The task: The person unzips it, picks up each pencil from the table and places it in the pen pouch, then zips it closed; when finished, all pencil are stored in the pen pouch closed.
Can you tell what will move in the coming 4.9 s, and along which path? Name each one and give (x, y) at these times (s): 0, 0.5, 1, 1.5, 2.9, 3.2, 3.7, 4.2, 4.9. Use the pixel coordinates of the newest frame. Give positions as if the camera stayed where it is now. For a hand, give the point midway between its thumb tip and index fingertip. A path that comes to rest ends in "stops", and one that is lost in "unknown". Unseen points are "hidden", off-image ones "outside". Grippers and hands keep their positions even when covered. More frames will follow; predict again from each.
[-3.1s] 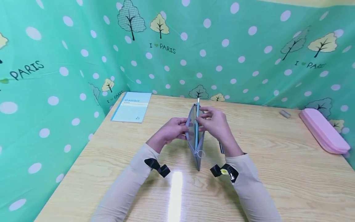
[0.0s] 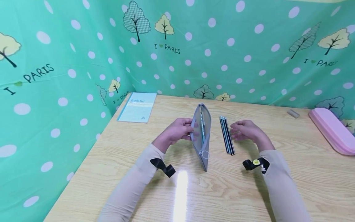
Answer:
dark blue pencil: (230, 136) (230, 136) (229, 136) (231, 137) (239, 130) (241, 130) (237, 129) (234, 129) (232, 129)
right hand: (231, 126) (229, 126) (228, 130) (228, 131) (235, 122) (237, 121) (234, 119) (232, 118) (229, 117)

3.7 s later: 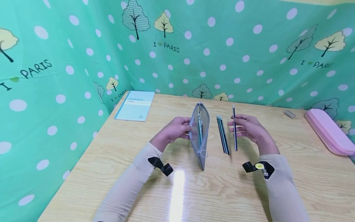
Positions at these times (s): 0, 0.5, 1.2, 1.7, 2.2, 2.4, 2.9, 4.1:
dark blue pencil: (235, 128) (232, 128) (230, 127) (226, 128) (224, 128) (222, 128) (218, 128) (208, 124)
right hand: (231, 119) (230, 118) (228, 116) (224, 117) (220, 118) (219, 118) (215, 117) (206, 113)

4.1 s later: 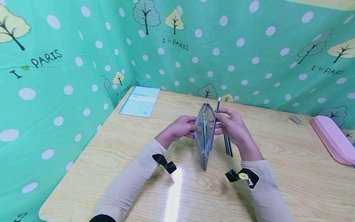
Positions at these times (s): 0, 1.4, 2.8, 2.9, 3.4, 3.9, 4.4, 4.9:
dark blue pencil: (215, 124) (211, 121) (211, 124) (207, 126) (205, 134) stops
right hand: (214, 113) (211, 111) (212, 114) (213, 114) (227, 109) (228, 111) (232, 117) (235, 122)

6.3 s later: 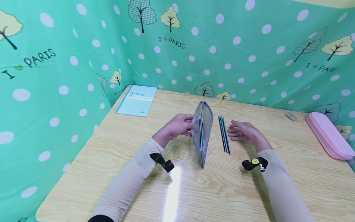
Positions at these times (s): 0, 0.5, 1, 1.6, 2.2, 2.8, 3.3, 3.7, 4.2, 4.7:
black and gold pencil: (226, 135) (226, 135) (226, 135) (228, 137) (230, 134) (232, 130) (233, 128) (232, 127) (229, 126) (225, 125)
right hand: (230, 124) (228, 124) (225, 128) (225, 129) (228, 127) (230, 122) (231, 119) (230, 117) (227, 116) (224, 113)

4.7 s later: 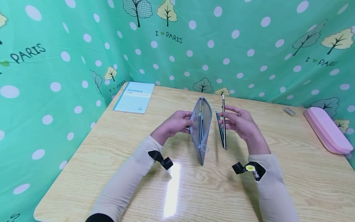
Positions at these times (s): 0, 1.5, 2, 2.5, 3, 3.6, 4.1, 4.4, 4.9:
black and gold pencil: (224, 121) (206, 116) (206, 116) (207, 117) (207, 117) (206, 117) (206, 118) (202, 130) (202, 130)
right hand: (222, 109) (205, 103) (206, 103) (208, 104) (207, 104) (207, 104) (206, 105) (211, 103) (221, 102)

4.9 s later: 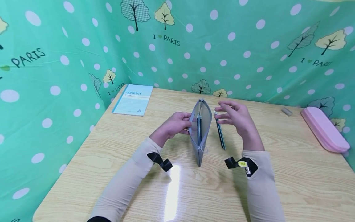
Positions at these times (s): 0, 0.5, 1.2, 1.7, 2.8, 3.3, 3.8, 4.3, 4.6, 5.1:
teal green pencil: (221, 131) (221, 131) (221, 131) (221, 131) (221, 131) (221, 131) (222, 133) (226, 133) (229, 130) (233, 126)
right hand: (219, 103) (219, 108) (227, 116) (231, 121) (223, 124) (219, 124) (220, 128) (223, 127) (228, 123) (232, 119)

